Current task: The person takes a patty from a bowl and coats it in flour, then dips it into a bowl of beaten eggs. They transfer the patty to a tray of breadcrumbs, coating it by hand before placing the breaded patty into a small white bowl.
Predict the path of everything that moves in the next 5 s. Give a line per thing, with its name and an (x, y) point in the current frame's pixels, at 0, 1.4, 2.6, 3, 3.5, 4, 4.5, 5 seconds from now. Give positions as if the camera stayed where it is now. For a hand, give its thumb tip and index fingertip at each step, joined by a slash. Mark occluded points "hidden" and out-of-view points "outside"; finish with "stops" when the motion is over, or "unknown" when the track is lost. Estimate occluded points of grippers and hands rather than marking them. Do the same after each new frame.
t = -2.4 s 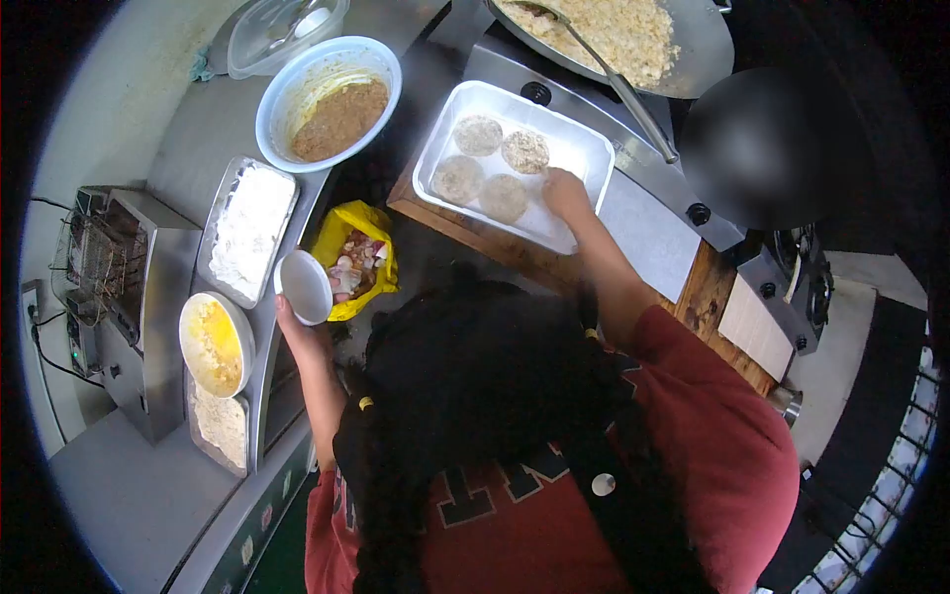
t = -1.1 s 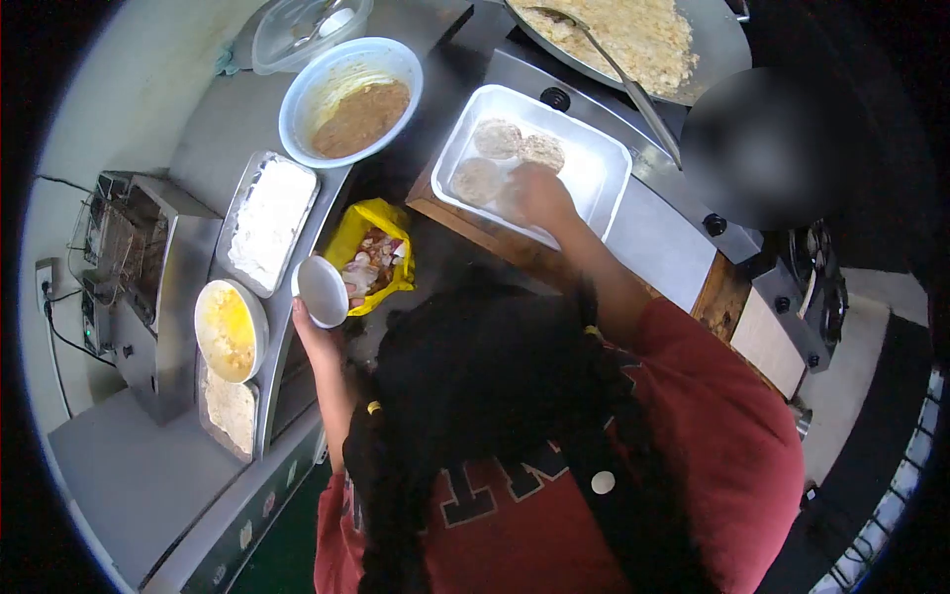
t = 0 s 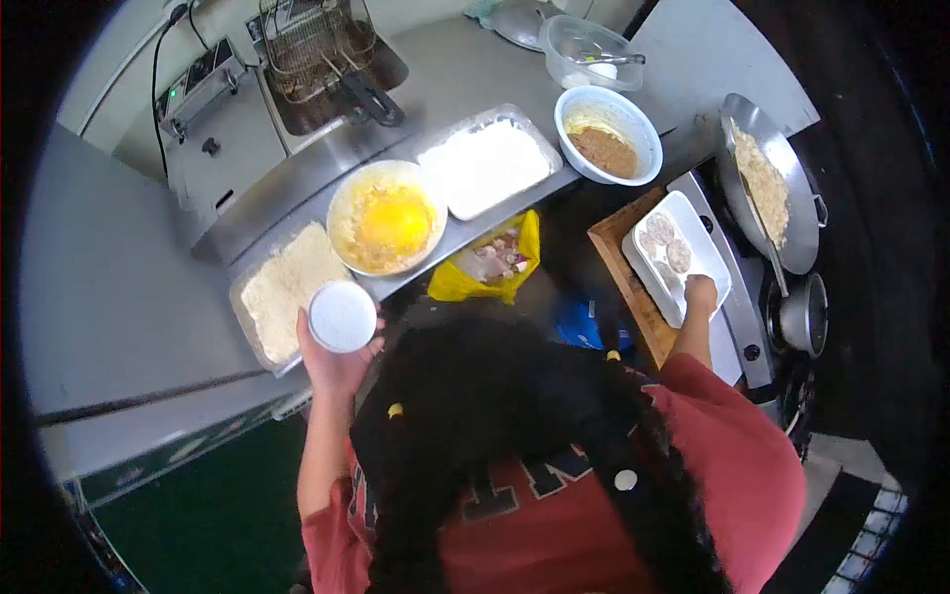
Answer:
small white bowl: (341, 316) (459, 195) (427, 209) (425, 211) (424, 212) (417, 222) (402, 231) (405, 231)
minced meat patty: hidden hidden hidden (595, 115) (603, 109) (484, 168) (470, 173) (468, 171)
left hand: (301, 305)/(351, 286) (422, 187)/(459, 174) (386, 201)/(427, 184) (384, 206)/(424, 186) (382, 207)/(424, 188) (373, 220)/(413, 198) (359, 233)/(396, 206) (361, 232)/(399, 206)
right hand: (689, 278)/(691, 275) (593, 133)/(584, 120) (577, 119)/(574, 117) (593, 115)/(582, 109) (614, 98)/(596, 92) (488, 161)/(468, 154) (476, 169)/(463, 167) (471, 175)/(463, 160)

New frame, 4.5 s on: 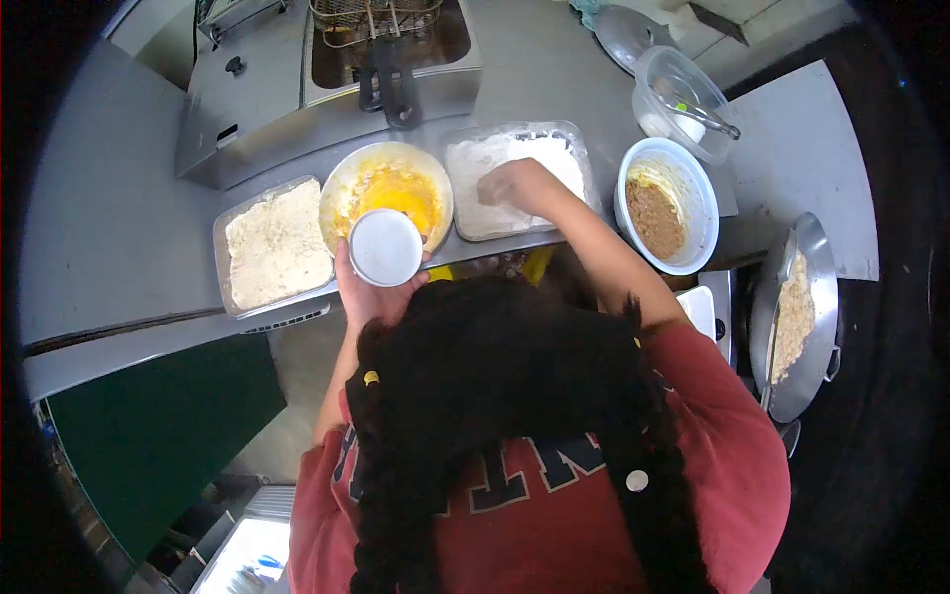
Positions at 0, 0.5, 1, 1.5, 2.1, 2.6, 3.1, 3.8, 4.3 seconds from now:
small white bowl: (384, 247) (388, 247) (390, 246) (407, 237) (395, 244) (376, 254) (376, 257) (359, 279) (360, 277)
left hand: (337, 236)/(389, 214) (340, 234)/(393, 215) (348, 231)/(399, 213) (364, 220)/(419, 208) (349, 229)/(402, 213) (331, 244)/(381, 223) (331, 246)/(384, 226) (311, 275)/(362, 248) (313, 274)/(364, 246)
right hand: (501, 191)/(488, 183) (494, 194)/(492, 174) (661, 167)/(659, 150) (639, 196)/(635, 175) (671, 188)/(671, 178) (671, 178)/(672, 170) (666, 174)/(668, 164) (506, 181)/(500, 168) (509, 190)/(495, 183)

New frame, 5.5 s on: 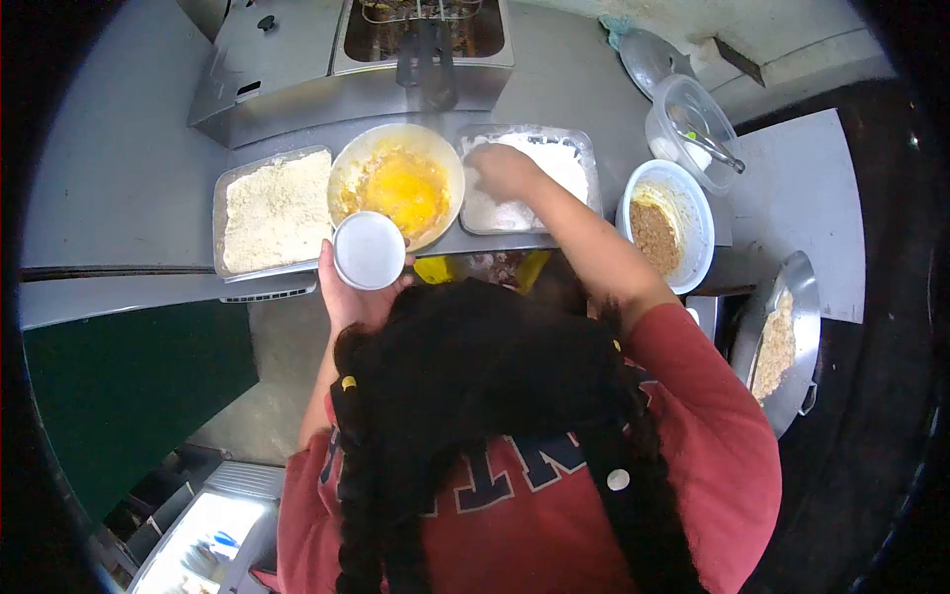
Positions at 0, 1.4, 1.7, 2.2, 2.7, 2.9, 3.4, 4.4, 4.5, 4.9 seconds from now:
small white bowl: (368, 249) (380, 237) (383, 237) (381, 237) (380, 242) (379, 241) (387, 238) (389, 239) (389, 239) (398, 239)
minced meat patty: (487, 181) (501, 188) (504, 182) (530, 185) (511, 184) (507, 197) (510, 188) (516, 182) (526, 178) (526, 183)
left hand: (323, 237)/(378, 220) (337, 221)/(391, 206) (341, 220)/(394, 206) (336, 220)/(390, 207) (336, 225)/(390, 208) (334, 226)/(389, 207) (340, 221)/(395, 207) unknown
right hand: (483, 183)/(470, 160) (510, 193)/(498, 164) (508, 201)/(498, 164) (530, 196)/(533, 174) (523, 196)/(514, 165) (514, 202)/(499, 170) (519, 199)/(506, 170) (526, 194)/(510, 163) (535, 190)/(526, 159) (526, 194)/(517, 167)

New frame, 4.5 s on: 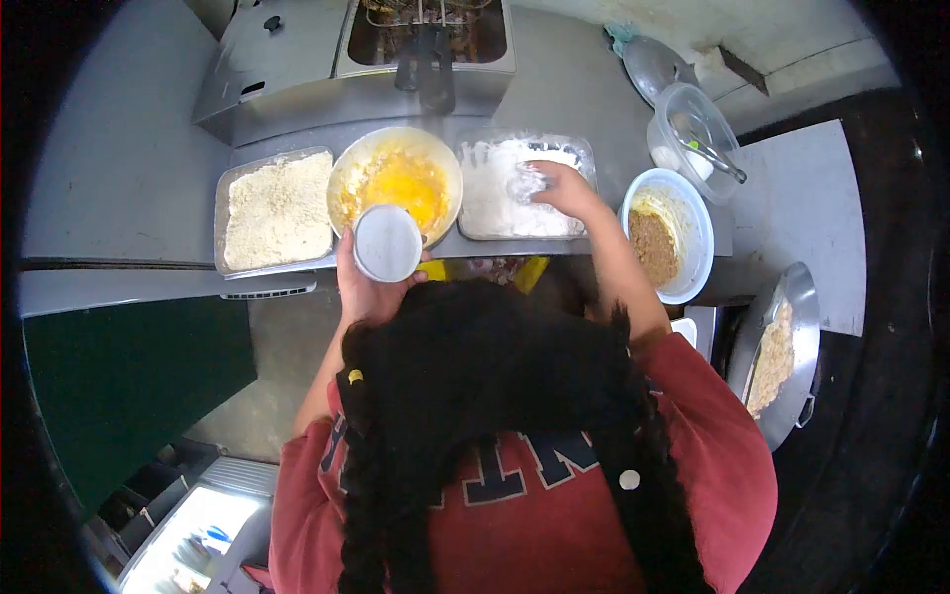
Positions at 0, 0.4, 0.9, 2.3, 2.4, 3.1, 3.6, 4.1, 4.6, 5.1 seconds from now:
small white bowl: (386, 242) (395, 242) (390, 240) (239, 248) (233, 248) (239, 253) (269, 264) (245, 245) (222, 249) (221, 249)
minced meat patty: (525, 184) (525, 189) (519, 190) (368, 192) (366, 194) (356, 187) (361, 196) (356, 189) (371, 169) (358, 181)
left hand: (343, 226)/(398, 211) (352, 224)/(404, 213) (347, 222)/(400, 211) (211, 235)/(250, 224) (206, 233)/(246, 224) (208, 242)/(249, 226) (230, 259)/(274, 234) (212, 230)/(257, 214) (193, 232)/(234, 222) (195, 233)/(234, 225)
right hand: (533, 196)/(525, 165) (525, 201)/(517, 173) (523, 200)/(512, 173) (377, 198)/(363, 170) (374, 199)/(360, 173) (354, 199)/(358, 170) (362, 204)/(357, 176) (356, 201)/(354, 167) (365, 171)/(384, 148) (356, 188)/(362, 162)

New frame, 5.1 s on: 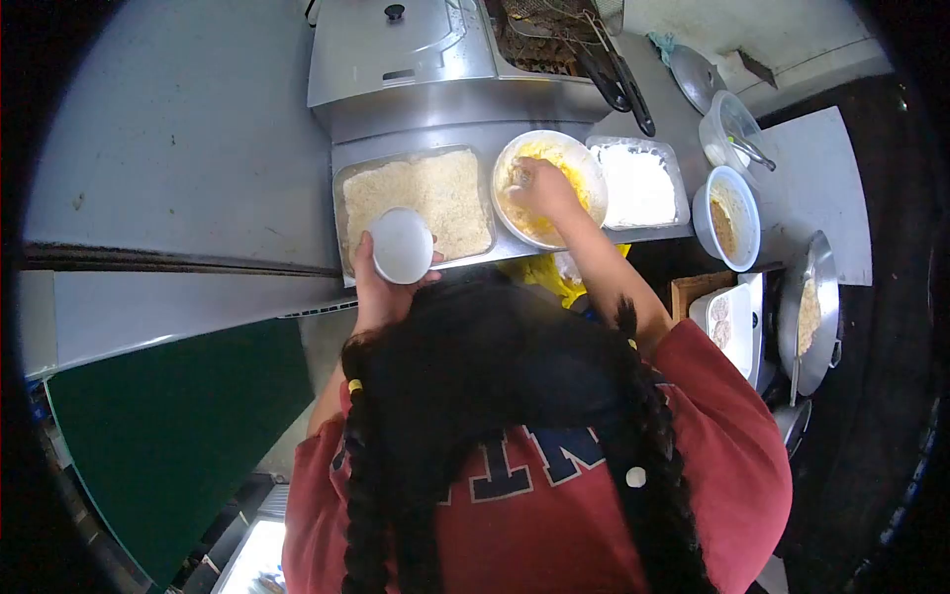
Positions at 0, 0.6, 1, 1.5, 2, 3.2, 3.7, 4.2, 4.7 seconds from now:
small white bowl: (401, 245) (406, 248) (408, 248) (398, 250) (404, 247) (359, 261) (342, 278) (344, 270) (376, 209)
minced meat patty: (521, 178) (529, 182) (524, 196) (525, 181) (532, 175) (520, 167) (435, 193) stops
left hand: (363, 227)/(414, 218) (366, 231)/(417, 221) (369, 230)/(418, 221) (361, 234)/(409, 223) (366, 230)/(413, 220) (319, 254)/(366, 236) (302, 272)/(346, 251) (307, 260)/(353, 243) (341, 204)/(378, 179)
right hand: (522, 185)/(522, 161) (544, 181)/(534, 158) (531, 206)/(518, 177) (543, 194)/(538, 179) (535, 179)/(530, 159) (514, 174)/(516, 147) (441, 205)/(420, 190) (435, 230)/(422, 208) (379, 198)/(368, 177)

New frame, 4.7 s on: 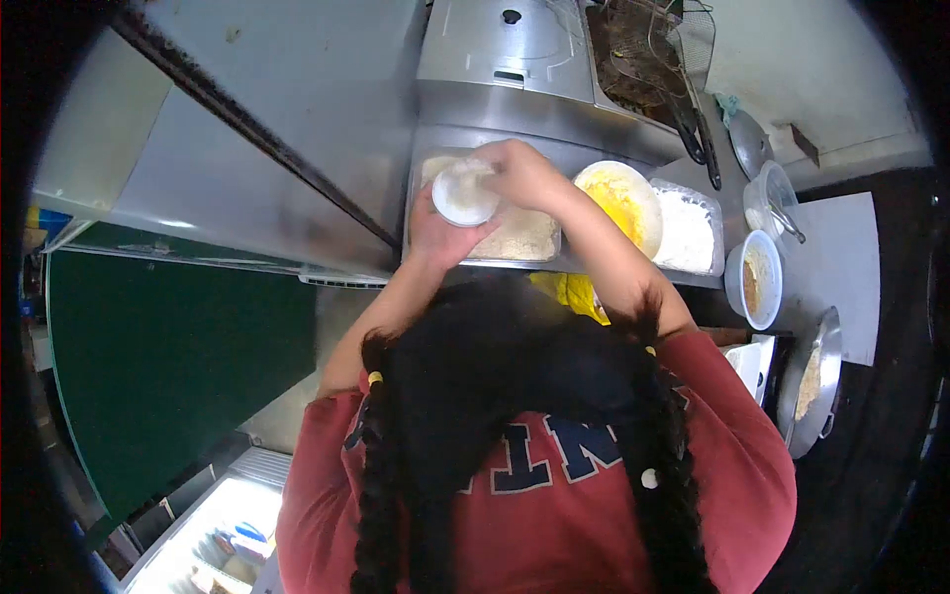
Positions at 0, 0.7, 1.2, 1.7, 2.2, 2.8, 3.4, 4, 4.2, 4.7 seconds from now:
small white bowl: (465, 193) (450, 191) (446, 191) (471, 197) (476, 198) (472, 196) (473, 196) (433, 189) stops
minced meat patty: (514, 192) (514, 192) (512, 191) (475, 191) (475, 196) (473, 196) (475, 194) (433, 190) stops
left hand: (433, 178)/(473, 166) (413, 176)/(465, 162) (412, 176)/(456, 164) (439, 178)/(481, 168) (447, 176)/(487, 169) (440, 172)/(483, 164) (442, 175)/(483, 165) (397, 174)/(446, 161) stops
right hand: (479, 182)/(470, 160) (534, 213)/(530, 208) (514, 207)/(509, 185) (487, 197)/(474, 178) (493, 188)/(472, 171) (488, 200)/(485, 182) (496, 195)/(480, 182) (494, 218)/(489, 176) (493, 210)/(488, 173) (475, 200)/(458, 185)

